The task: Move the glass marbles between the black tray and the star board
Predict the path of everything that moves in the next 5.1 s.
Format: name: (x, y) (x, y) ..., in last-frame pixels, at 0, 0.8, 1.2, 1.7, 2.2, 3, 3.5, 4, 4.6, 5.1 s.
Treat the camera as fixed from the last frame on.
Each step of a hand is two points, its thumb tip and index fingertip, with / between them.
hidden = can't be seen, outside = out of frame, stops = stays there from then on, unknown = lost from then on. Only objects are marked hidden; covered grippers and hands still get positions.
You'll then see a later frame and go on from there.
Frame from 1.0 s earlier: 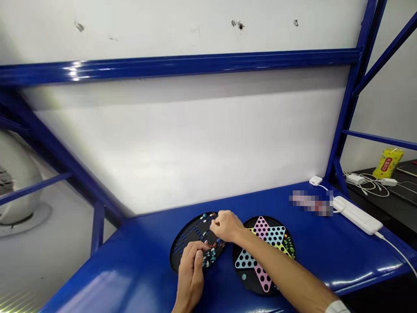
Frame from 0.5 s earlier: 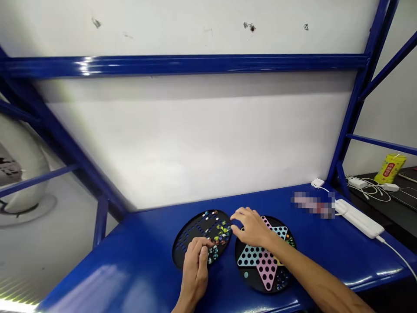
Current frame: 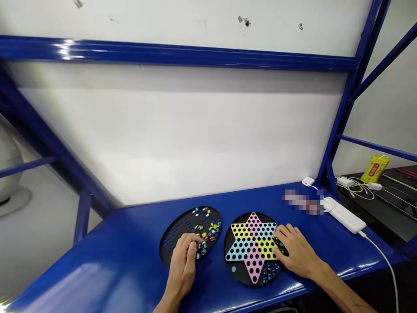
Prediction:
bunch of green glass marbles: (278, 244) (278, 242) (279, 239) hidden hidden (295, 218) (296, 221) (280, 224) (235, 229) (199, 233)
left hand: (194, 242)/(201, 244) (196, 241)/(202, 245) (205, 245)/(210, 248) (246, 252)/(249, 257) (263, 237)/(264, 245) (279, 241)/(274, 237) (277, 236)/(277, 235) (280, 224)/(282, 223) (192, 237)/(192, 237) (262, 265)/(266, 253)
right hand: (276, 248)/(275, 244) (275, 236)/(276, 240) (276, 234)/(278, 238) (270, 234)/(274, 239) (269, 233)/(274, 241) (288, 209)/(292, 222) (292, 212)/(290, 216) (275, 214)/(275, 220) (196, 225)/(200, 228) (268, 211)/(263, 217)

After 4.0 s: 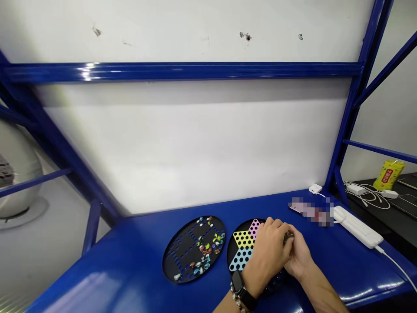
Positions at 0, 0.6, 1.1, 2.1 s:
bunch of green glass marbles: (288, 237) (242, 241) (204, 245) (204, 245)
left hand: (288, 237)/(290, 235) (196, 251)/(197, 250) (270, 283)/(273, 269) (280, 280)/(278, 277)
right hand: (282, 224)/(283, 232) (201, 235)/(205, 239) (275, 222)/(270, 229) (285, 234)/(283, 240)

